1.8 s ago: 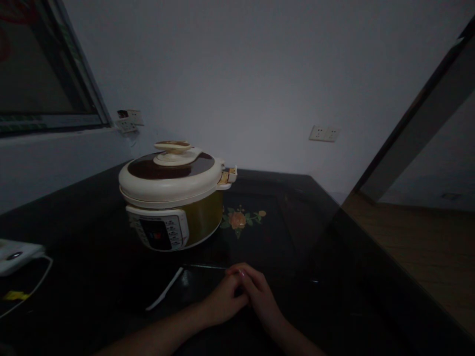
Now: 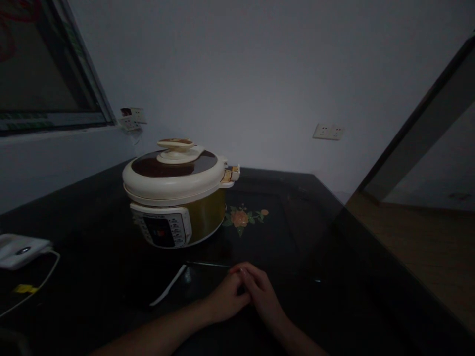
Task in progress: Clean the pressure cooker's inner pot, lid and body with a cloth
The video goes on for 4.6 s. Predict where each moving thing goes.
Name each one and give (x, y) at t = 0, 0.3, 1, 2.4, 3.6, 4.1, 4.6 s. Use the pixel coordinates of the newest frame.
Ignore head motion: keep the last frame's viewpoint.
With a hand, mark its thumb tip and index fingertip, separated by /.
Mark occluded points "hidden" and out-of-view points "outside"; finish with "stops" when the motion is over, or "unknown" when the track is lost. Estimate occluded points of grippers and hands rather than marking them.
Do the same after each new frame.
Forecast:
left hand: (249, 295)/(261, 285) (250, 295)/(262, 287) (251, 294)/(262, 287) (256, 290)/(264, 297) (138, 163)/(151, 168) (137, 163)/(147, 166) (141, 164)/(152, 163)
right hand: (240, 268)/(229, 275) (240, 268)/(230, 274) (240, 267)/(229, 274) (244, 264)/(233, 266) (222, 173)/(226, 172) (226, 171)/(224, 171) (222, 172)/(221, 169)

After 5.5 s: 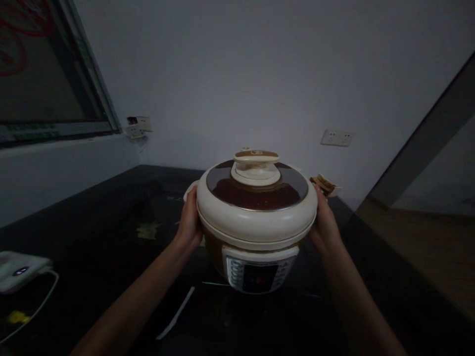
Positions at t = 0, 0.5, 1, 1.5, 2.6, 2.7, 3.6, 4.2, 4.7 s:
black cloth with white edge: (155, 315) (155, 315) (155, 315) (155, 315) (155, 315) (155, 315) (174, 350) outside hidden
left hand: (202, 185)/(210, 184) (208, 184)/(216, 184) (210, 184)/(218, 184) (211, 186)/(219, 186) (182, 194)/(190, 190) (176, 210)/(182, 204) (204, 314)/(208, 310) outside/(260, 337) outside/(268, 323)
right hand: (314, 185)/(304, 181) (319, 191)/(307, 186) (319, 193)/(309, 189) (317, 194)/(309, 191) (328, 210)/(314, 203) (327, 228)/(316, 221) (308, 303)/(298, 294) (293, 335)/(280, 322) outside/(265, 319)

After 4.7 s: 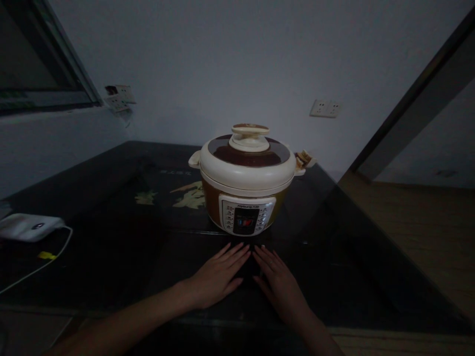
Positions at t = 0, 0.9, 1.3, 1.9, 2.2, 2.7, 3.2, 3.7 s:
left hand: (241, 281)/(253, 255) (232, 281)/(253, 258) (237, 277)/(251, 265) (181, 181)/(191, 178) (221, 144)/(226, 133) (247, 156)/(240, 142) (237, 155)/(239, 143) (231, 153)/(239, 142)

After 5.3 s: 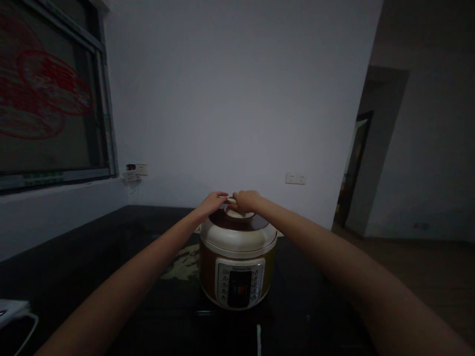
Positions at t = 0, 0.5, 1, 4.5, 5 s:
cream and brown pressure cooker lid: (238, 222) (238, 221) (240, 208) (353, 315) (350, 318)
left hand: (232, 197)/(231, 196) (235, 196)/(234, 196) (239, 178)/(239, 181) outside/(355, 343) outside
right hand: (228, 207)/(234, 200) (232, 206)/(235, 199) (231, 186)/(238, 182) unknown

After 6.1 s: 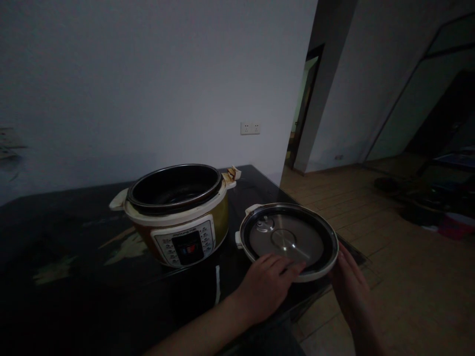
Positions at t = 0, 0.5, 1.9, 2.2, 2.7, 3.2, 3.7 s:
cream and brown pressure cooker lid: (287, 240) (284, 237) (247, 278) stops
inner pot with dark lining: (177, 190) (177, 190) (177, 190) (177, 190) (181, 185) (182, 184) (165, 160)
left hand: (292, 280)/(306, 264) (283, 278)/(295, 262) (155, 191)/(171, 187) (131, 174)/(133, 175) (151, 183)/(147, 179) (152, 172)/(149, 168) (118, 143)/(113, 141)
right hand: (336, 250)/(333, 239) (334, 245)/(330, 237) (267, 231)/(263, 220) (231, 175)/(225, 176) (209, 174)/(213, 168) (212, 168)/(216, 164) (204, 133)/(207, 128)

